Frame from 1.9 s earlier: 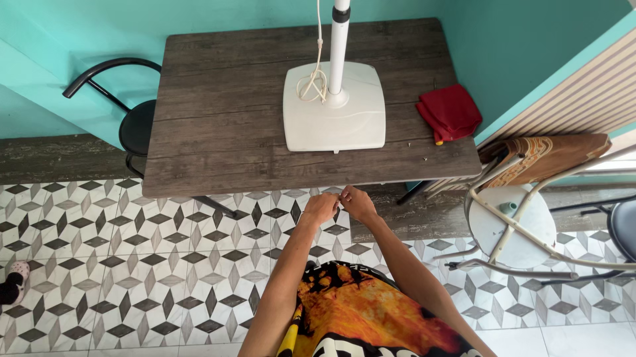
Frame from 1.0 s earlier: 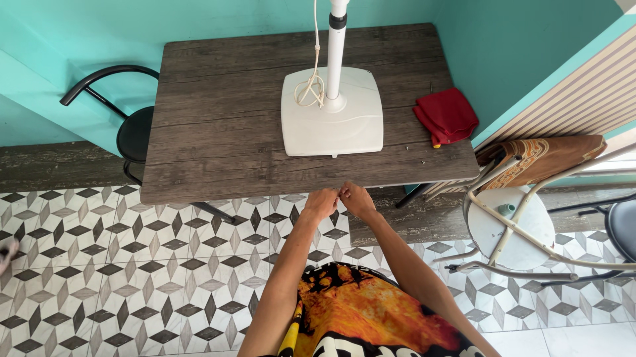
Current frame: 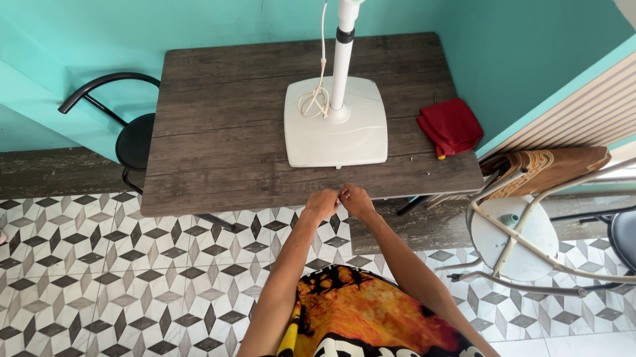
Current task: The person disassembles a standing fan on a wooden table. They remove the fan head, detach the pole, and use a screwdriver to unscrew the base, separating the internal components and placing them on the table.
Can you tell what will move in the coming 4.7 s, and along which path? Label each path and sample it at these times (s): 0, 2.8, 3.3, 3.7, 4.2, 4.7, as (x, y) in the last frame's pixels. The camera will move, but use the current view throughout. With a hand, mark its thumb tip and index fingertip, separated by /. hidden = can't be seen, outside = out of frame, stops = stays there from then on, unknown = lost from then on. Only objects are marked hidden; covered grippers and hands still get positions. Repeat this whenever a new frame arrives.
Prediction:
white and mint fan head with control housing and cord: (349, 5) (358, 20) outside outside (205, 25) (177, 69)
white fan pole with black collar: (341, 69) (342, 114) (339, 109) (355, 88) (362, 89) (363, 92)
square white fan base: (336, 122) (350, 158) (353, 161) (398, 132) (427, 113) (439, 94)
right hand: (343, 195)/(343, 192) (326, 157)/(338, 147) (333, 155)/(348, 137) (369, 130)/(381, 109) (394, 122)/(398, 109) (408, 113)/(407, 107)

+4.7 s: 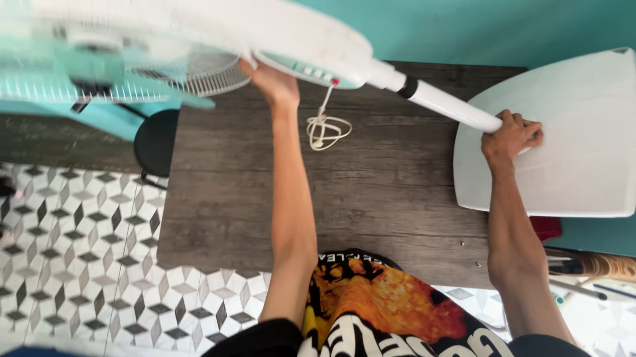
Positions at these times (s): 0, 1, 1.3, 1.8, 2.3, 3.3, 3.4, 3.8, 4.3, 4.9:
white and mint fan head with control housing and cord: (248, 35) (219, 87) (220, 103) (214, 116) (223, 111) (237, 115) (231, 115) (238, 108) (234, 114) (241, 116)
white fan pole with black collar: (452, 107) (432, 101) (425, 105) (422, 111) (427, 107) (434, 104) (434, 104) (434, 104) (432, 104) (440, 109)
square white fan base: (550, 139) (518, 102) (516, 97) (503, 105) (498, 105) (492, 106) (492, 106) (492, 106) (492, 106) (503, 109)
left hand: (238, 60)/(252, 34) (244, 102)/(264, 81) (250, 114)/(263, 93) (253, 127)/(263, 110) (258, 124)/(269, 121) (274, 132)/(284, 131) (269, 129)/(277, 130) (268, 124)/(278, 123) (266, 128)/(277, 126) (269, 131)/(274, 135)
right hand: (493, 135)/(494, 127) (486, 124)/(486, 110) (480, 119)/(477, 110) (472, 125)/(478, 111) (445, 126)/(457, 99) (310, 117)/(327, 92) (316, 116)/(331, 92) (334, 112)/(349, 95) (356, 118)/(366, 106) (369, 129)/(371, 103)

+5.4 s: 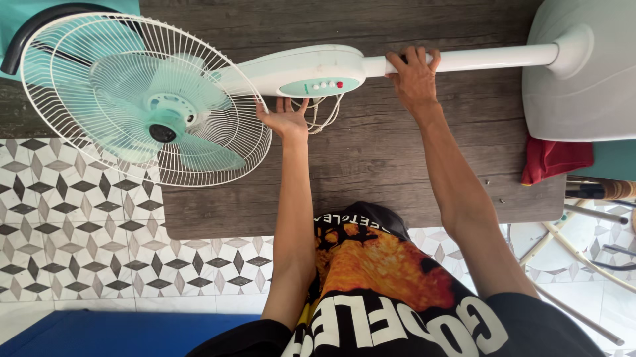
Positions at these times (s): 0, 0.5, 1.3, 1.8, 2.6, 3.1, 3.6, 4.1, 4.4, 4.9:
white fan pole with black collar: (482, 59) (485, 60) (483, 55) (477, 47) (477, 50) (480, 51) (479, 47) (478, 55) stops
square white fan base: (581, 64) (582, 63) (583, 51) (572, 40) (565, 41) (556, 43) (559, 41) (570, 36) stops
left hand: (256, 107)/(263, 101) (257, 106)/(262, 99) (252, 101)/(254, 90) (254, 102)/(255, 95) (252, 101)/(256, 93) (255, 97)/(256, 90) (254, 102)/(253, 94) stops
right hand: (391, 73)/(388, 56) (386, 76)/(391, 59) (385, 74)/(386, 50) (385, 69)/(386, 54) (384, 74)/(381, 53) (384, 71)/(389, 59) (380, 69)/(382, 51) (375, 79)/(383, 61) (374, 82)/(388, 70) (378, 72)/(388, 64)

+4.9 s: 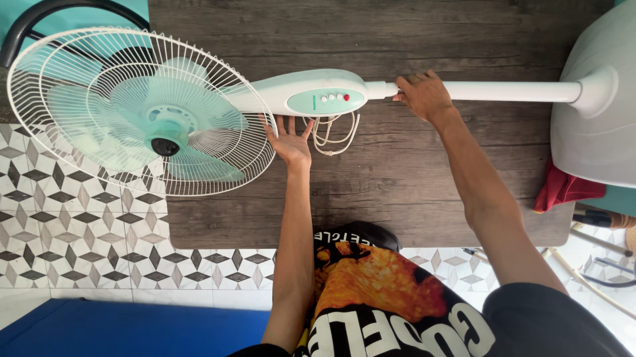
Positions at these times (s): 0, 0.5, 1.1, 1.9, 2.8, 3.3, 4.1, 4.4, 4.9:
white and mint fan head with control housing and cord: (219, 104) (224, 112) (222, 110) (223, 111) (216, 83) (254, 61) stops
square white fan base: (596, 97) (594, 99) (591, 98) (594, 149) (594, 149) (594, 149) (594, 149) (603, 162) (592, 103)
left hand: (264, 129)/(262, 116) (265, 135)/(265, 123) (266, 135)/(264, 123) (263, 134)/(267, 126) (256, 127)/(270, 114) (361, 161)/(367, 144) (584, 269)/(576, 225) outside outside
right hand: (393, 98)/(403, 90) (396, 89)/(397, 79) (398, 83)/(394, 74) (335, 121)/(330, 72) (343, 148)/(367, 107) (420, 200)/(453, 187) (573, 295)/(584, 287) outside/(600, 259) (614, 237)/(593, 224)

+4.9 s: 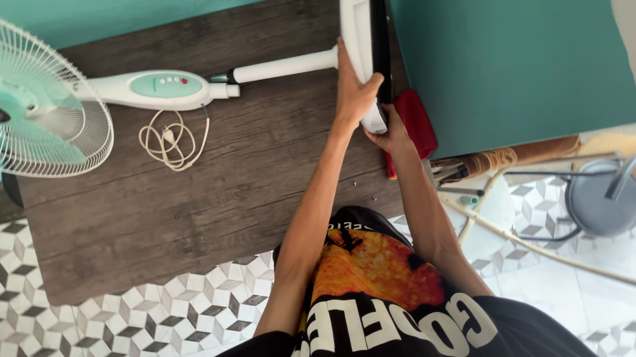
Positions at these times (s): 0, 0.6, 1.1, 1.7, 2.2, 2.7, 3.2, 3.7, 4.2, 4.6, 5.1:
white fan pole with black collar: (283, 66) (280, 68) (283, 71) (286, 73) (240, 37) (203, 28) (215, 52) (239, 54) (272, 85) (280, 88) (299, 99)
square white fan base: (364, 55) (363, 53) (375, 64) (393, 68) (379, 55) (317, 82) (312, 112) (308, 118) (298, 136) (287, 132) (304, 140)
left hand: (379, 73)/(339, 37) (373, 69)/(333, 34) (326, 72)/(333, 74) (320, 61)/(326, 60) (295, 39)/(287, 36) (263, 57)/(232, 49) (282, 99)/(253, 90) (279, 105)/(252, 91) (291, 122)/(266, 104) (288, 128)/(272, 112) (294, 139)/(280, 114)
right hand: (385, 103)/(374, 105) (383, 94)/(387, 104) (340, 73)/(377, 27) (354, 101)/(390, 44) (367, 105)/(395, 48) (363, 126)/(359, 91) (367, 151)/(357, 137) (354, 161)/(347, 146) (325, 183)/(338, 180) (321, 182)/(324, 181) (270, 137)/(290, 108)

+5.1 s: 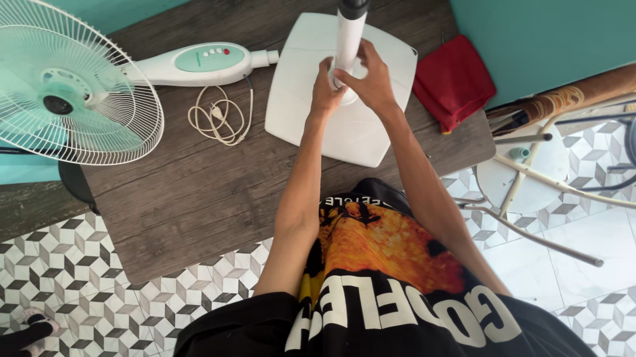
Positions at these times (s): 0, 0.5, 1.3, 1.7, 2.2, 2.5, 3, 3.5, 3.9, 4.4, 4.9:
white fan pole with black collar: (349, 40) (350, 28) (382, 20) (416, 23) (476, 25) outside outside outside outside stops
folded red cloth: (453, 82) (453, 82) (453, 82) (453, 82) (453, 82) (453, 82) (453, 82) (453, 82) (453, 82) (476, 75) (462, 79)
left hand: (348, 82)/(333, 56) (343, 86)/(330, 63) (362, 96)/(347, 65) (399, 96)/(383, 78) (450, 111)/(429, 93) (466, 88)/(460, 71) (460, 61)/(453, 52) (439, 62)/(436, 45) (408, 98)/(404, 85) (410, 110)/(405, 100) (466, 102)/(459, 100)
right hand: (335, 73)/(353, 39) (332, 46)/(335, 39) (364, 14)/(372, 2) (384, 43)/(392, 24) (434, 80)/(441, 65) (457, 58)/(472, 37) (473, 20)/outside (484, 30)/(491, 16) (462, 121)/(490, 89) (476, 101)/(482, 85) (478, 95)/(474, 87)

